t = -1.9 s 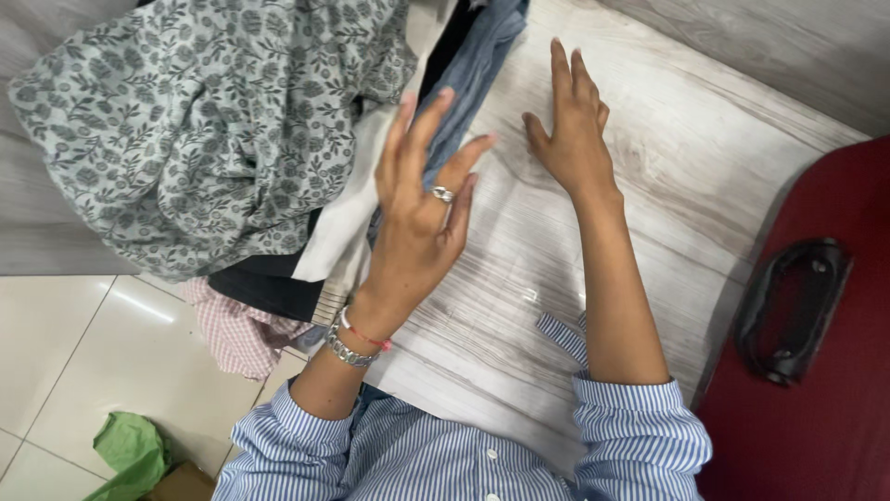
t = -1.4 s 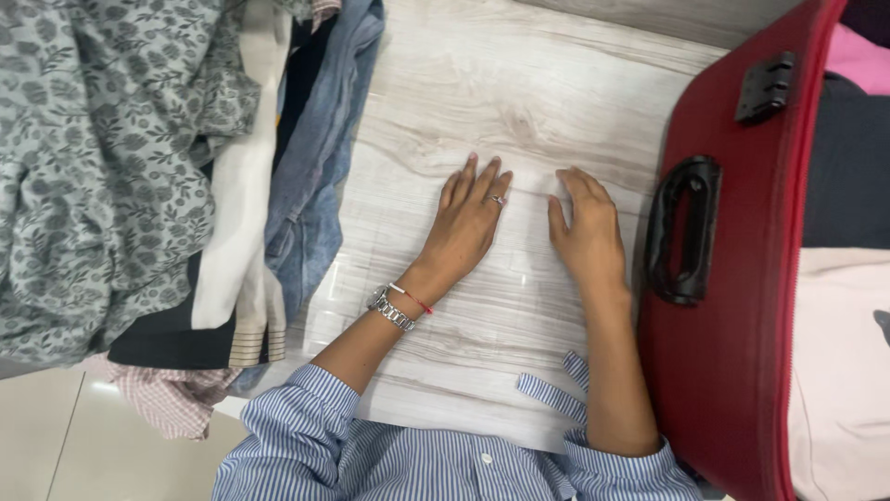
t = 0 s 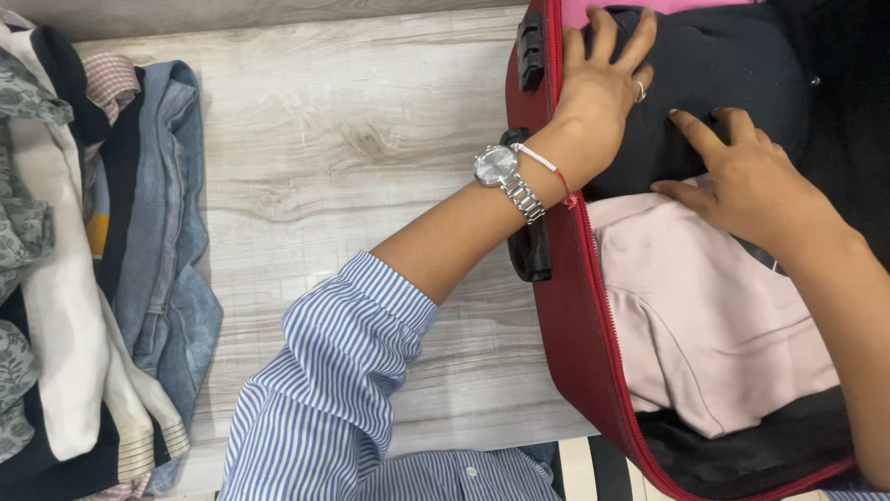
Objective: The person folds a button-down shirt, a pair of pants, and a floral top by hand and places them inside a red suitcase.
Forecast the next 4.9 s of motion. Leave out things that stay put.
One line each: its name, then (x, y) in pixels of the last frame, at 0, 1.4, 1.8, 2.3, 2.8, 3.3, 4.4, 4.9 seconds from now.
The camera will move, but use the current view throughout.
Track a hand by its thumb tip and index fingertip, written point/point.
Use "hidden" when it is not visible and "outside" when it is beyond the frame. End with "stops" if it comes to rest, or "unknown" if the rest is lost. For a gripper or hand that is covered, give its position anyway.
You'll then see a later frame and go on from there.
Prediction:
black polo shirt with red logo: (702, 90) (725, 74) (632, 94) (551, 149) (355, 270) (356, 271) (385, 224) (377, 245)
left hand: (583, 132)/(633, 69) (664, 46)/outside (517, 58)/(551, 42) (451, 127)/(475, 113) (284, 167)/(302, 150) (277, 146)/(287, 125) (282, 174)/(345, 165) (281, 214)/(303, 203)
right hand: (659, 195)/(684, 112) (740, 145)/outside (679, 145)/(672, 138) (681, 235)/(695, 188) (493, 438)/(480, 379) (384, 304)/(420, 242) (339, 140)/(356, 105) (320, 205)/(315, 142)

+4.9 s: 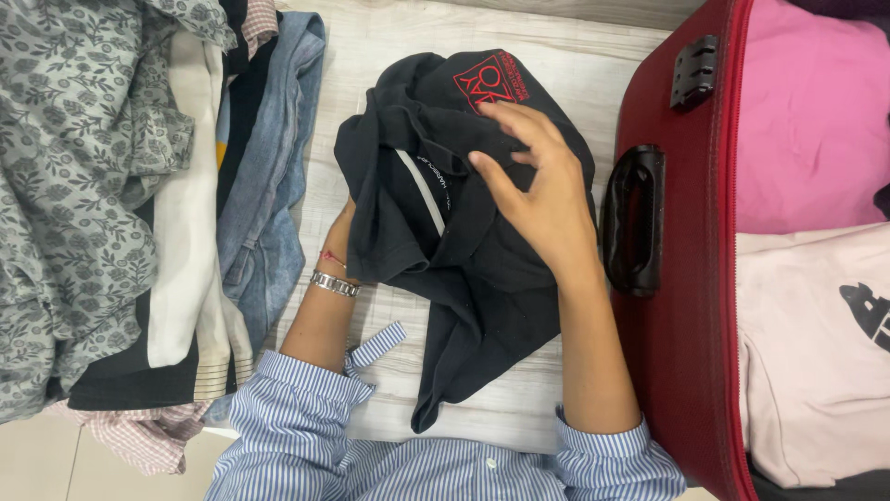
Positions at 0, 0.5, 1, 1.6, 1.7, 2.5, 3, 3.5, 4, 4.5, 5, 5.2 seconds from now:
black polo shirt with red logo: (466, 223) (473, 218) (481, 224) (464, 240) (464, 239) (475, 231) (417, 203) (403, 202) (454, 227) (473, 240) (496, 209) (487, 217)
left hand: (396, 169)/(414, 164) (358, 130)/(381, 130) (397, 207)/(389, 143) (369, 145)/(359, 125) (353, 133)/(342, 114) (457, 182)/(453, 164) (419, 209)/(415, 187) (403, 202)/(396, 176) (434, 190)/(425, 145) (469, 220)/(488, 197) (466, 238)/(470, 127) (491, 204)/(456, 127)
right hand: (473, 164)/(489, 103) (489, 246)/(541, 188) (434, 338)/(439, 290) (495, 242)/(516, 193) (509, 207)/(556, 155) (560, 159)/(589, 107) (358, 312)/(308, 262) (521, 299)/(499, 233) (469, 334)/(557, 168) (504, 239)/(520, 177) (615, 133)/(654, 85) (492, 194)/(546, 96)

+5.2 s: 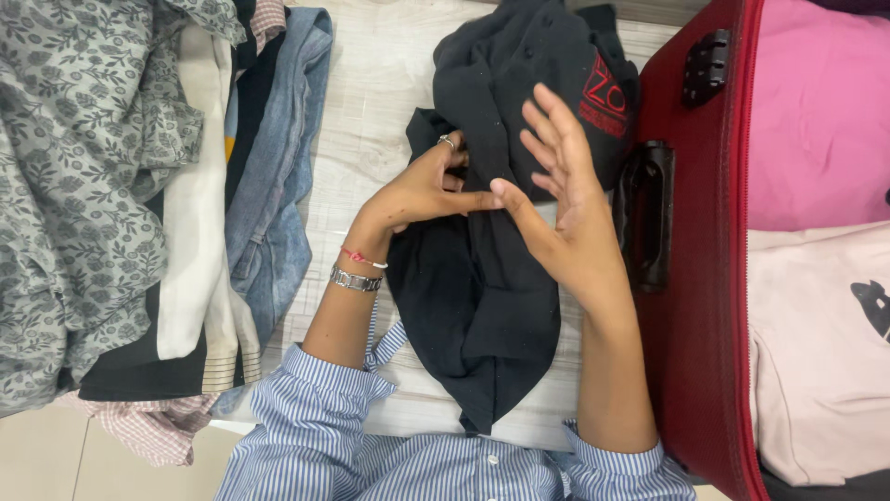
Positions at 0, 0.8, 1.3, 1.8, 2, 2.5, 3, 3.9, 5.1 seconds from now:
black polo shirt with red logo: (494, 216) (481, 189) (490, 187) (476, 187) (467, 185) (469, 183) (464, 187) (405, 126) outside
left hand: (499, 203)/(463, 127) (426, 155)/(432, 144) (469, 190)/(426, 166) (444, 276)/(392, 201) (437, 273)/(422, 239) (466, 313)/(458, 253) (453, 317)/(450, 227) (386, 259)/(378, 212) outside
right hand: (500, 193)/(554, 94) (431, 357)/(421, 288) (555, 160)/(632, 134) (514, 143)/(610, 118) (525, 118)/(628, 119) (512, 113)/(517, 106) (484, 141)/(509, 112) (530, 32)/outside unknown

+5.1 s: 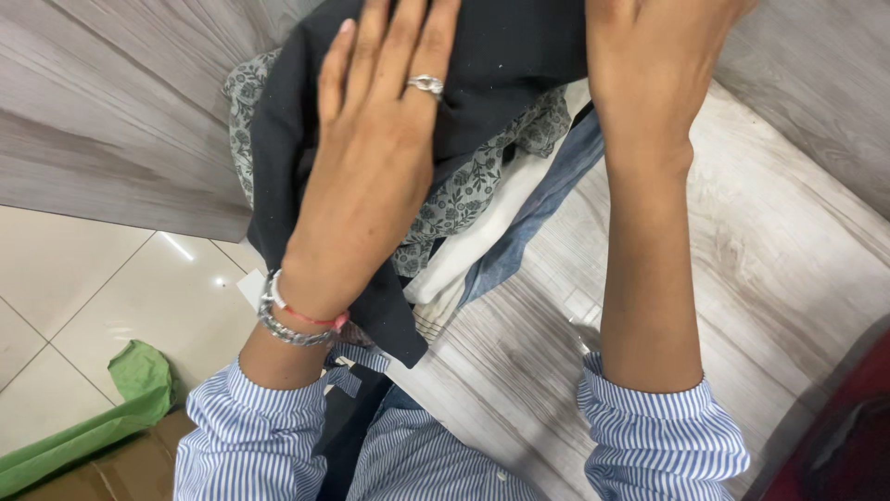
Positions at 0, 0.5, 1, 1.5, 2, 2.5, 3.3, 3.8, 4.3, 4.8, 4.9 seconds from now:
black polo shirt with red logo: (417, 97) (433, 112) (462, 109) (658, 369) stops
left hand: (410, 103)/outside (491, 56)/outside (508, 72)/outside (677, 173)/(709, 99) (888, 411)/outside outside outside outside outside outside outside

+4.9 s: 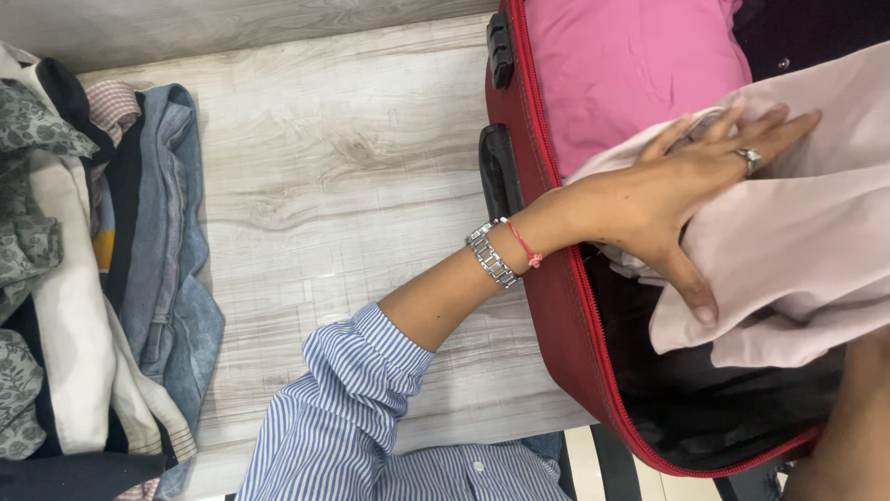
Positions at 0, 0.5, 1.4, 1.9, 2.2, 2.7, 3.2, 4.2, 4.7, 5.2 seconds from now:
pale pink T-shirt with black print: (779, 230) (750, 200) (639, 124) (482, 138) (468, 144) (412, 177) (323, 240) (325, 295) (328, 292) (321, 218)
left hand: (690, 316)/(776, 148) (720, 191)/(720, 128) (529, 98)/(548, 81) (469, 157)/(496, 132) (413, 146)/(430, 106) (358, 208)/(335, 175) (298, 255)/(286, 236) (204, 218)/(256, 206) (265, 264)/(241, 199) (190, 219)/(188, 191)
right hand: (867, 214)/(818, 157) (796, 199)/(848, 97) (681, 328)/(786, 222) (462, 257)/(569, 160) (389, 191)/(403, 133) (300, 248)/(288, 202) (308, 292)/(300, 235) (372, 342)/(361, 282) (324, 332)/(285, 298) (390, 164)/(406, 109)

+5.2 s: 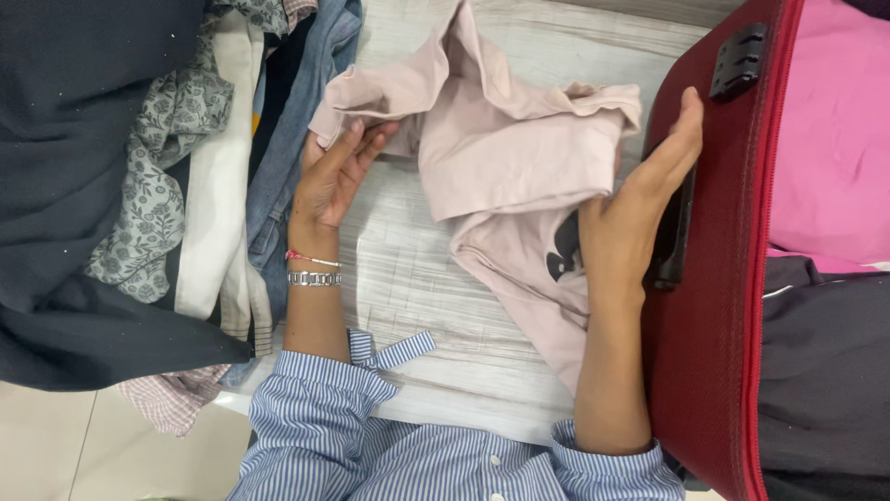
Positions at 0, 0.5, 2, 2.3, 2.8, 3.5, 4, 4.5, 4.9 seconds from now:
pale pink T-shirt with black print: (508, 174) (500, 183) (475, 212) (478, 212) (477, 212) (496, 213) (517, 177) (473, 176) (447, 184)
left hand: (362, 126)/(365, 98) (426, 163)/(407, 114) (479, 165)/(440, 118) (450, 158)/(447, 126) (457, 154)/(469, 139) (449, 144)/(437, 176) (492, 198)/(478, 130) (421, 166)/(419, 99) (414, 164)/(415, 102)
right hand: (611, 148)/(679, 98) (548, 160)/(584, 122) (508, 166)/(537, 148) (495, 173)/(507, 153) (455, 220)/(504, 161) (564, 161)/(558, 144) (630, 143)/(584, 114) (585, 140)/(613, 93) (448, 219)/(448, 178)

